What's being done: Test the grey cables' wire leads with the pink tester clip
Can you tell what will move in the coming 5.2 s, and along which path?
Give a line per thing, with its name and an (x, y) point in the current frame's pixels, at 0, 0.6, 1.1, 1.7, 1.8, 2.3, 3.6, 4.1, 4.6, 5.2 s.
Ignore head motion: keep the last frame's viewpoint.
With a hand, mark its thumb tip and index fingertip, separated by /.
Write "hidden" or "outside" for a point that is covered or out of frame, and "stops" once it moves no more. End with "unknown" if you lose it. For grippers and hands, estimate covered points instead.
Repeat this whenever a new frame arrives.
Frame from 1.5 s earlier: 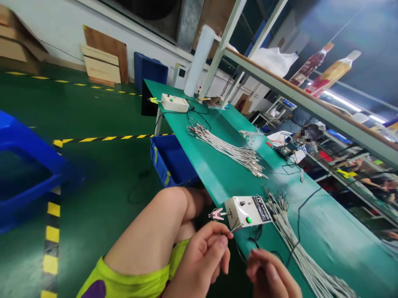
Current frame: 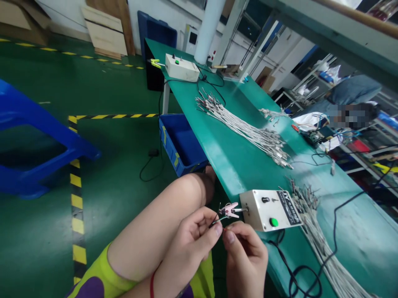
grey cable with coloured wire leads: (215, 223) (205, 210) (203, 211) (206, 212) (206, 212) (207, 212) (207, 213) (208, 214) (200, 215) (224, 249)
left hand: (223, 223)/(219, 225) (215, 207)/(212, 212) (211, 208)/(212, 210) (214, 208)/(214, 207) (213, 209)/(214, 208) (213, 209)/(215, 212) (215, 210)/(214, 211) (215, 210)/(214, 216) (209, 212)/(208, 216) (236, 253)/(234, 258)
right hand: (225, 232)/(227, 233) (239, 214)/(224, 219) (239, 215)/(232, 206) (238, 213)/(232, 206) (238, 214)/(232, 206) (238, 214)/(231, 206) (234, 228)/(225, 220) unknown

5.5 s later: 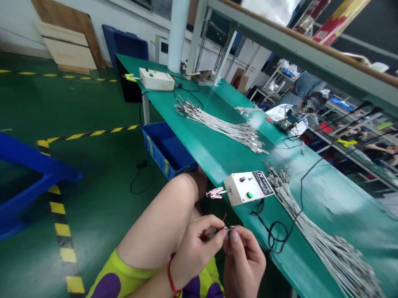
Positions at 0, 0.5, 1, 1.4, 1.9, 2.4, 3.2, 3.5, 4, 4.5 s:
grey cable with coloured wire leads: (221, 230) (226, 295) outside (182, 226) (188, 210) (189, 201) (189, 203) (189, 201) (194, 201) (194, 200)
left hand: (227, 230)/(223, 240) outside outside (194, 226)/(190, 224) (197, 214)/(187, 211) (199, 203)/(192, 202) (200, 195)/(199, 195) (199, 195)/(199, 194) (203, 196)/(204, 196) (203, 197)/(204, 196)
right hand: (232, 235)/(232, 232) outside/(231, 289) outside (218, 220)/(210, 216) (177, 250)/(172, 254) (208, 220)/(202, 217) (221, 192)/(217, 189) stops

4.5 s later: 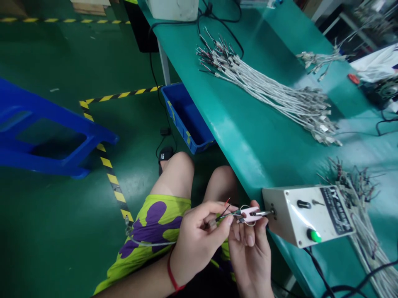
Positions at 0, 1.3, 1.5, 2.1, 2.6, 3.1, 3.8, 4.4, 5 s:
grey cable with coloured wire leads: (216, 219) (211, 224) (206, 241) outside outside outside (212, 254) (215, 240) (216, 240)
left hand: (230, 217)/(233, 217) (225, 219)/(230, 218) (222, 234)/(225, 234) outside outside outside (227, 261)/(224, 258) (223, 242)/(229, 249) (225, 239)/(231, 246)
right hand: (263, 215)/(251, 205) (258, 254)/(241, 243) (246, 261)/(240, 247) outside outside outside (261, 257)/(250, 231) (235, 247)/(235, 236) (237, 244)/(236, 241)

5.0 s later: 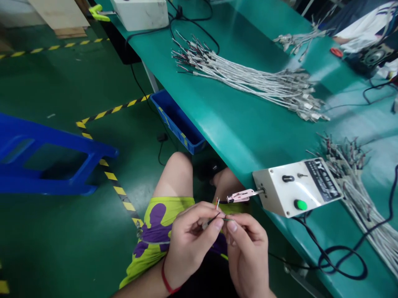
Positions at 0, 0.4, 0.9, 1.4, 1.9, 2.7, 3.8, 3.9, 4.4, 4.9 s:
grey cable with coloured wire leads: (210, 222) (212, 224) (209, 219) (204, 210) (207, 208) (208, 209) (208, 210) (208, 211) (204, 219) (205, 235)
left hand: (219, 220)/(224, 224) (226, 224)/(227, 227) (221, 216)/(221, 218) (219, 201)/(221, 201) (222, 201)/(222, 202) (223, 203)/(222, 205) (222, 205)/(223, 206) (222, 206)/(223, 207) (216, 212)/(218, 217) (220, 232)/(226, 233)
right hand: (229, 222)/(230, 221) (233, 217)/(230, 216) (228, 219)/(228, 215) (250, 198)/(238, 197) (250, 195)/(243, 188) (251, 196)/(242, 190) (251, 203)/(243, 215) (248, 206)/(241, 218) (226, 217)/(226, 210) (227, 222)/(225, 221)

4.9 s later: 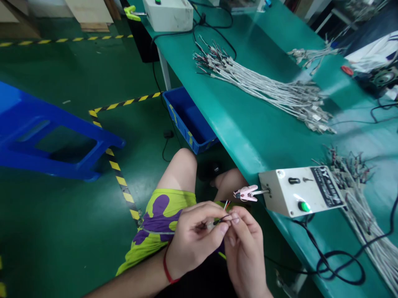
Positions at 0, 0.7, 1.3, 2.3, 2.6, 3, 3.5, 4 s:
grey cable with coloured wire leads: (211, 223) (212, 218) (210, 201) (214, 200) (214, 199) (214, 199) (211, 201) (212, 229)
left hand: (226, 223)/(232, 223) (229, 216)/(231, 217) (225, 200)/(227, 199) (229, 197)/(230, 197) (229, 197)/(232, 196) (229, 198)/(232, 196) (226, 197)/(230, 196) (231, 228)/(233, 234)
right hand: (233, 214)/(231, 214) (243, 215)/(241, 214) (258, 199)/(247, 208) (256, 195)/(248, 188) (256, 196)/(248, 188) (261, 204)/(249, 202) (245, 207)/(237, 211) (239, 230)/(235, 229)

